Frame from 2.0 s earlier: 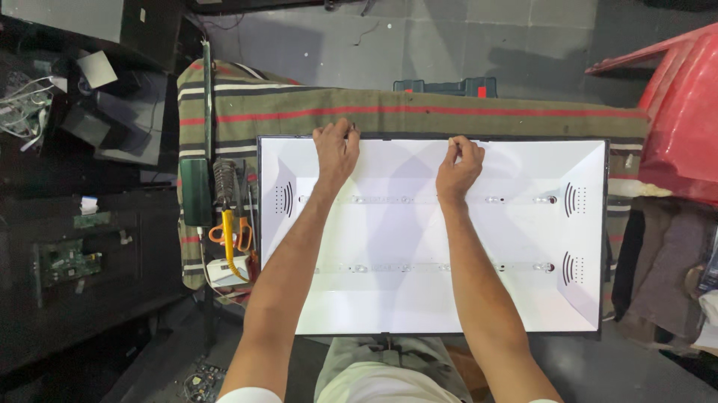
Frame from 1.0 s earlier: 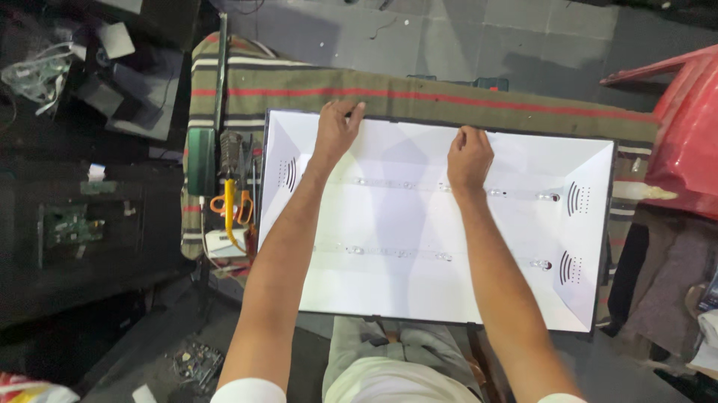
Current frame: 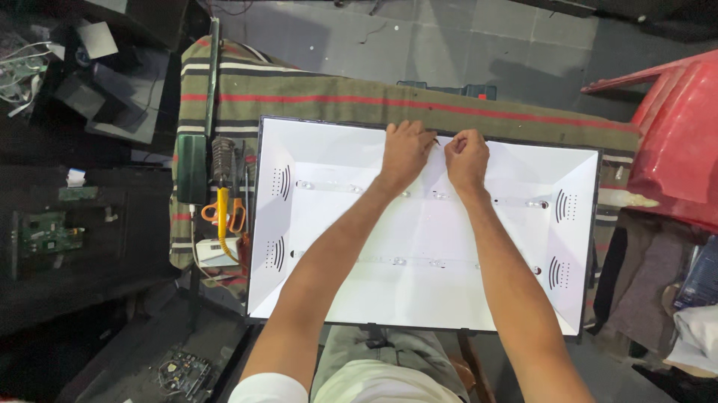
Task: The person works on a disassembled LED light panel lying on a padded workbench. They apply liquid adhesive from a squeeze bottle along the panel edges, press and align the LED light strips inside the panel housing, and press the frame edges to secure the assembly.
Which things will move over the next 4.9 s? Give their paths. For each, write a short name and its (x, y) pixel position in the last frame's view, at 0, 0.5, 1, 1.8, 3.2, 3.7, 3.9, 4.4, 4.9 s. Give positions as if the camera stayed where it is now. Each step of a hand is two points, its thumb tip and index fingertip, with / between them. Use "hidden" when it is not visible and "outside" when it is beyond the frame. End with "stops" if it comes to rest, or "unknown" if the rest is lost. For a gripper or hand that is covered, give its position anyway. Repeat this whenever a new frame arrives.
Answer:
small adhesive squeeze tube: (454, 143) (459, 146) (465, 149) (452, 154) (428, 172) (395, 186) (386, 197) (401, 186) (421, 191)
small dark pin: (435, 141) hidden hidden hidden (419, 168) (383, 185) (371, 195) (375, 172) (411, 189)
left hand: (431, 143)/(434, 136) (445, 145)/(451, 141) (451, 146)/(452, 141) (444, 148)/(444, 141) (414, 174)/(421, 163) (382, 194)/(386, 181) (371, 200)/(373, 191) (375, 177)/(379, 177) (404, 191)/(410, 194)
right hand: (453, 140)/(457, 140) (452, 145)/(458, 143) (465, 145)/(461, 142) (445, 150)/(450, 138) (424, 169)/(421, 170) (390, 185)/(388, 193) (384, 191)/(378, 200) (386, 180)/(385, 170) (410, 194)/(406, 184)

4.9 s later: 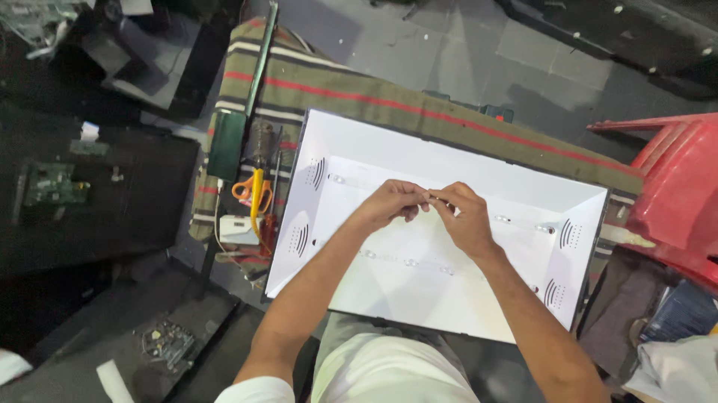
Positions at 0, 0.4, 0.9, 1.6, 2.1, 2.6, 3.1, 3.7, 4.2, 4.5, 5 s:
small adhesive squeeze tube: (442, 201) (431, 205) (395, 216) (449, 85) (411, 93) (361, 111) (365, 113) (361, 113) (362, 112) (363, 113) (413, 128)
small dark pin: (430, 197) (420, 203) (389, 216) hidden hidden hidden hidden hidden hidden hidden hidden
left hand: (423, 198)/(428, 202) (420, 203)/(419, 211) (386, 220)/(394, 221) (308, 184)/(302, 179) (315, 156)/(309, 149) stops
right hand: (431, 202)/(429, 193) (423, 205)/(419, 203) (394, 207)/(397, 211) (440, 81)/(437, 77) (399, 89)/(398, 89) (355, 113)/(359, 110) (362, 113)/(360, 112) (362, 111)/(362, 112) (364, 111)/(368, 112) (367, 114)/(369, 113) (415, 129)/(417, 128)

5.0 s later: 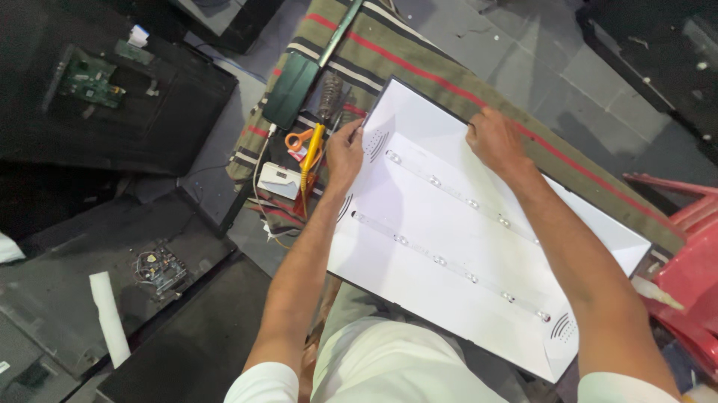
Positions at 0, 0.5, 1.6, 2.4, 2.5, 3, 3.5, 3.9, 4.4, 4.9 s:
small adhesive squeeze tube: (472, 127) (500, 144) (496, 145) (483, 130) (482, 131) (501, 148) (556, 182) (565, 188) (518, 198) (521, 183)
left hand: (361, 128)/(362, 120) (357, 123)/(359, 114) (345, 123)/(349, 114) (345, 122)/(349, 112) (345, 121)/(349, 112) (340, 124)/(344, 114) (333, 120)/(336, 111) (315, 111)/(316, 99) (437, 173)/(453, 155) (431, 110)/(425, 110)
right hand: (474, 128)/(476, 128) (499, 144)/(500, 143) (494, 146)/(492, 139) (489, 135)/(489, 136) (488, 135)/(487, 136) (510, 151)/(510, 153) (557, 181)/(557, 185) (567, 182)/(556, 193) (516, 199)/(514, 191) (522, 180)/(522, 174)

